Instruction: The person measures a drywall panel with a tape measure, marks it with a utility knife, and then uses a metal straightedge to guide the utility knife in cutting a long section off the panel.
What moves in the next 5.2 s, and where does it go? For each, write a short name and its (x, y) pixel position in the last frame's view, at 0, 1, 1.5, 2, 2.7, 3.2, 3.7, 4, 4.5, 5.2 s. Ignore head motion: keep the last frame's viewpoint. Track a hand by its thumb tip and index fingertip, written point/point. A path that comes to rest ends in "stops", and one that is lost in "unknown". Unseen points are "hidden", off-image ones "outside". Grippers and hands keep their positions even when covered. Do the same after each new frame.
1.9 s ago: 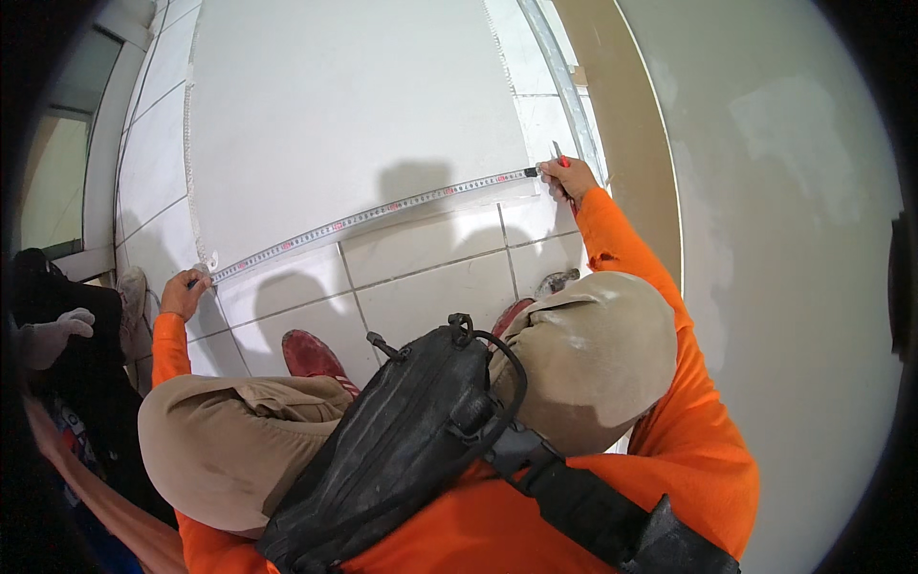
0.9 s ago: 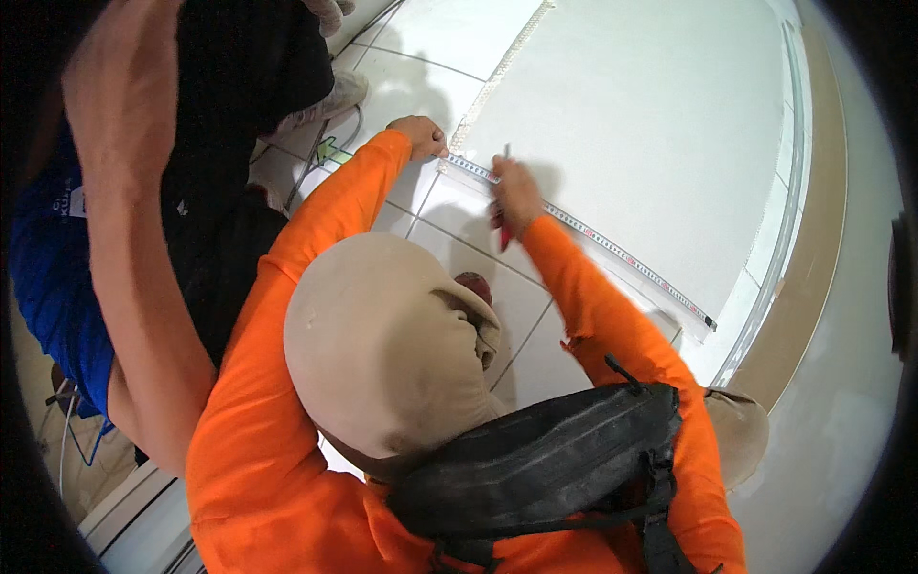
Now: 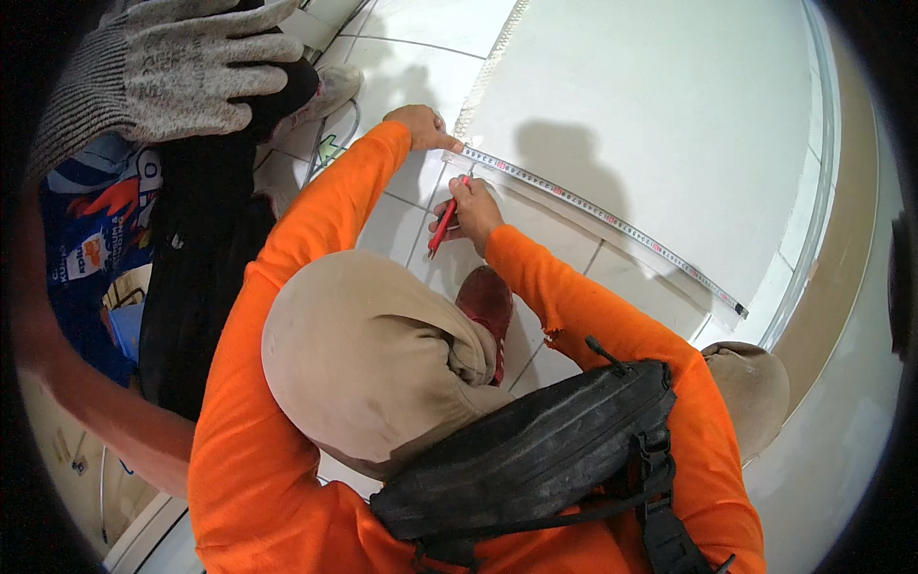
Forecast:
blue tape measure: (438, 138) (438, 138) (437, 137) (437, 139) (516, 19) outside (505, 7) outside hidden outside
red utility knife: (449, 215) (451, 214) (449, 213) (430, 254) (699, 90) (701, 121) (767, 67) (778, 52) (776, 61) (783, 64)
left hand: (459, 150)/(435, 135) (459, 151)/(435, 139) (455, 151)/(434, 138) (454, 153)/(432, 135) (541, 24)/(515, 30) outside (532, 13)/(499, 12) outside outside outside
right hand: (454, 178)/(453, 186) (456, 179)/(454, 186) (457, 174)/(452, 185) (427, 225)/(432, 230) (701, 97)/(704, 83) (700, 125)/(706, 113) (760, 69)/(769, 67) (778, 54)/(784, 53) (774, 63)/(781, 62) (783, 65)/(785, 62)

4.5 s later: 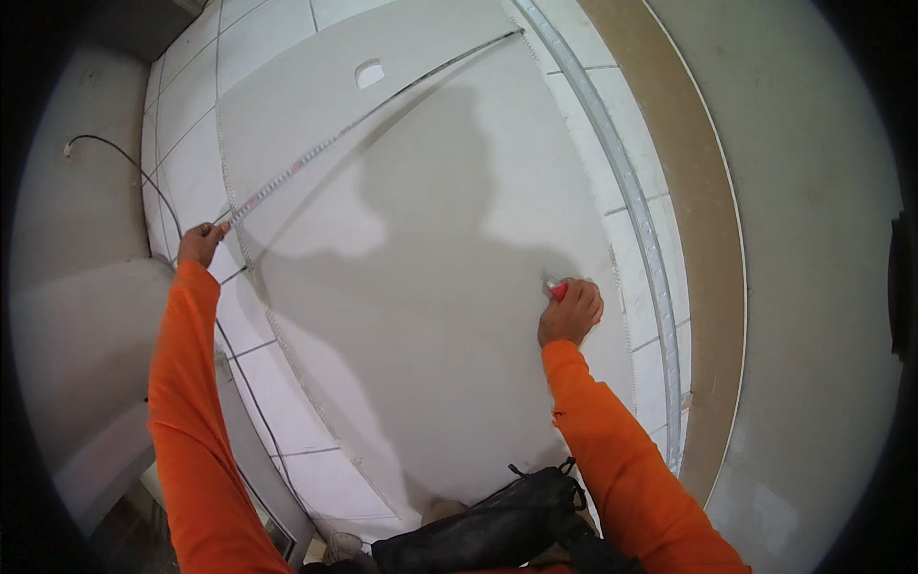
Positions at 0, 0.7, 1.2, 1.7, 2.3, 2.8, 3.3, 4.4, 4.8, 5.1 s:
blue tape measure: (211, 234) (220, 199) (223, 205) (220, 207) (216, 223) (212, 206) (208, 215) (215, 222) stops
red utility knife: (559, 290) (569, 296) (583, 301) (585, 310) (575, 297) (385, 244) (332, 221) (270, 197) stops
left hand: (227, 223)/(217, 239) (234, 188)/(225, 198) (243, 186)/(237, 197) (246, 194)/(237, 205) (238, 202)/(236, 210) (239, 174)/(231, 189) (239, 183)/(233, 199) (245, 191)/(238, 199) stops
right hand: (559, 294)/(566, 285) (569, 295)/(570, 291) (579, 300)/(583, 288) (585, 308)/(591, 295) (581, 301)/(582, 295) (377, 251)/(386, 241) (318, 228)/(333, 220) (274, 219)/(281, 199) stops

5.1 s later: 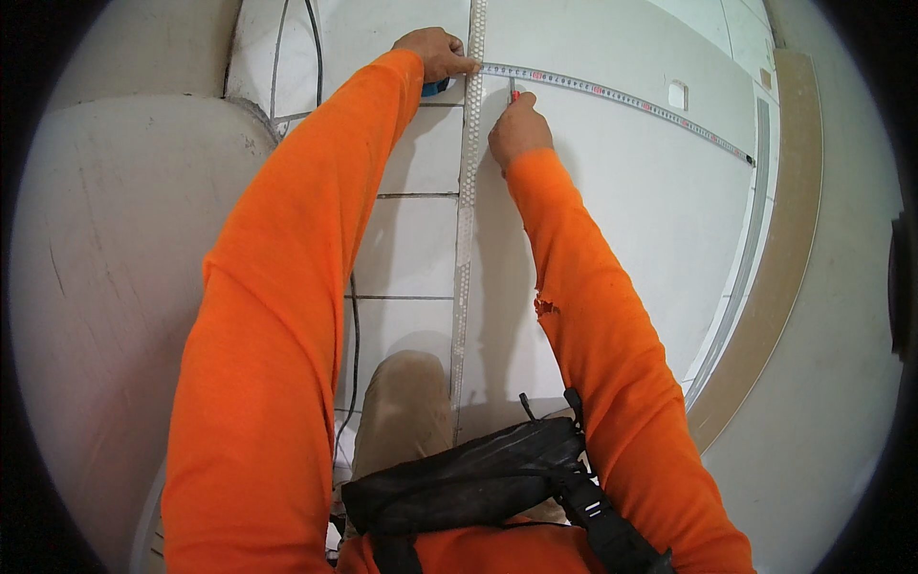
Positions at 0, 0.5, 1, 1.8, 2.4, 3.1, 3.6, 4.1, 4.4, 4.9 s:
blue tape measure: (435, 86) (434, 83) (500, 185) (362, 249) stops
red utility knife: (514, 98) (554, 118) (635, 264) (647, 270) (711, 301) (694, 63) (700, 74) (706, 73) outside outside
long metal straightedge: (757, 237) (757, 237) (757, 237) (757, 237) (735, 250) (642, 153) (642, 153) (642, 153) (642, 153) (637, 211)
left hand: (481, 71)/(452, 70) (475, 70)/(446, 74) (519, 192)/(490, 182) (551, 153)/(549, 114) (612, 136)/(597, 92) (606, 149)/(590, 104) (600, 184)/(578, 145) (618, 170)/(600, 131) (625, 157)/(609, 115) (650, 194)/(617, 169)
right hand: (502, 127)/(521, 112) (540, 140)/(556, 131) (629, 267)/(639, 260) (651, 265)/(661, 260) (706, 301)/(714, 299) (693, 67)/(697, 61) (700, 80)/(701, 74) (704, 79)/(709, 70) outside outside

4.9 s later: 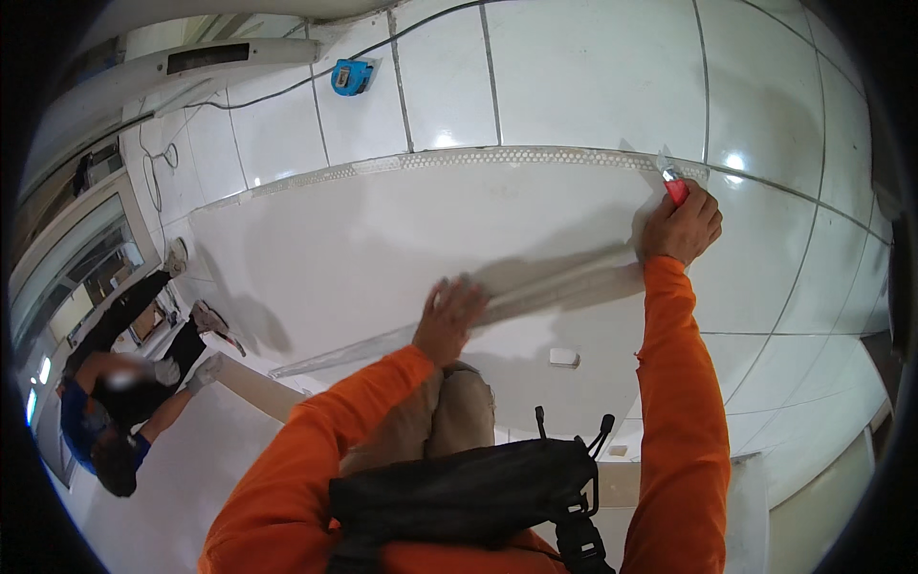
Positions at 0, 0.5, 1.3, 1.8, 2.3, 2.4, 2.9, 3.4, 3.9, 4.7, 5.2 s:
red utility knife: (676, 188) (676, 196) (703, 199) (548, 51) (561, 47) (560, 49) (534, 38) (748, 128) (682, 273) (710, 233) (710, 228)
long metal straightedge: (473, 316) (464, 299) (464, 299) (464, 299) (464, 299) (464, 299) (464, 299) (464, 299) (421, 217) (418, 179) (423, 163)
left hand: (471, 329)/(485, 296) (400, 201)/(382, 182) (381, 326)/(376, 335) (389, 329)/(386, 344) (386, 335)/(380, 345) (384, 333)/(378, 344) (377, 325)/(372, 339) (351, 290)/(354, 297) (405, 234)/(372, 265) (424, 238)/(357, 241) (421, 227)/(355, 237)
right hand: (671, 196)/(685, 181) (674, 199)/(686, 188) (694, 198)/(704, 194) (558, 60)/(553, 51) (548, 45)/(561, 33) (549, 45)/(560, 33) (539, 43)/(536, 37) (725, 128)/(720, 125) (663, 286)/(678, 250) (697, 243)/(705, 212) (701, 236)/(708, 207)

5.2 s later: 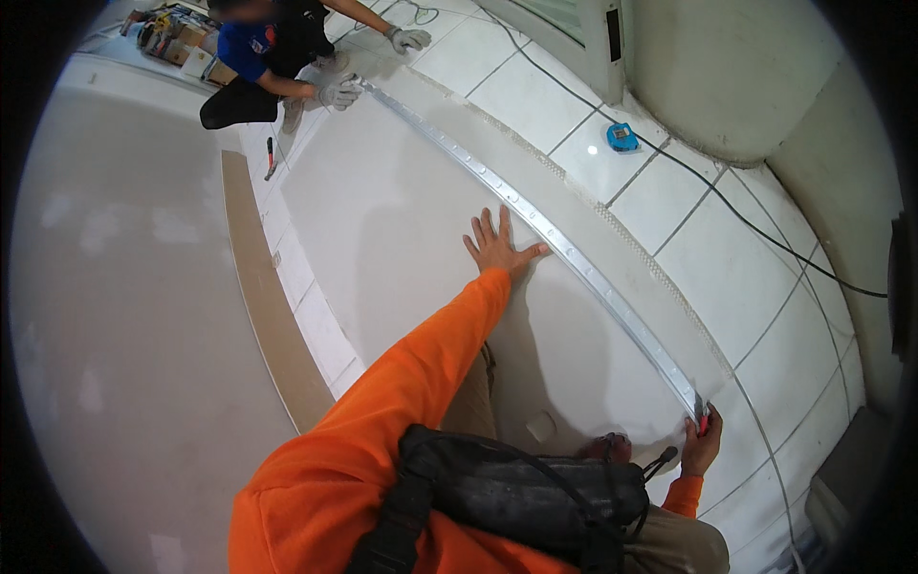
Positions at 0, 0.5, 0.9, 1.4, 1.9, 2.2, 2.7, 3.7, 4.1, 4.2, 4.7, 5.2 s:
red utility knife: (701, 420) (702, 421) (702, 421) (702, 424) (700, 422) (706, 417) (709, 416) (715, 408) (714, 408) (716, 408) (713, 409) (711, 414)
long metal straightedge: (542, 227) (543, 227) (543, 222) (549, 238) (530, 243) (528, 241) (529, 241) (538, 211) stops
left hand: (549, 251)/(499, 208) (549, 249)/(495, 194) (548, 238)/(501, 195) (540, 234)/(504, 195) (532, 232)/(497, 191) (533, 227)/(497, 186) (535, 225)/(502, 186) (549, 225)/(513, 188) stops

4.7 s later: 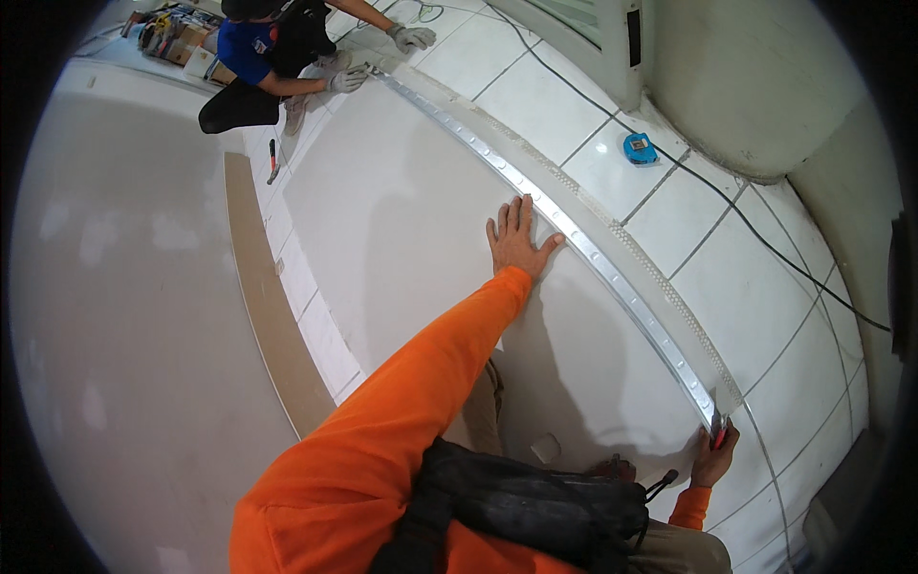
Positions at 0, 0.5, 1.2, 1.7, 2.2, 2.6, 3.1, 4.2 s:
red utility knife: (719, 432) (716, 437) (703, 441) (704, 440) (711, 444) (721, 447) stops
long metal straightedge: (558, 218) (555, 218) (582, 249) (584, 250) (600, 268) (587, 254) (584, 254) (574, 248)
left hand: (562, 237)/(525, 197) (560, 241)/(519, 200) (551, 238)/(511, 194) (549, 236)/(510, 193) (541, 231)/(508, 191) (545, 234)/(509, 194) (535, 228)/(505, 193) (515, 221)/(478, 176)

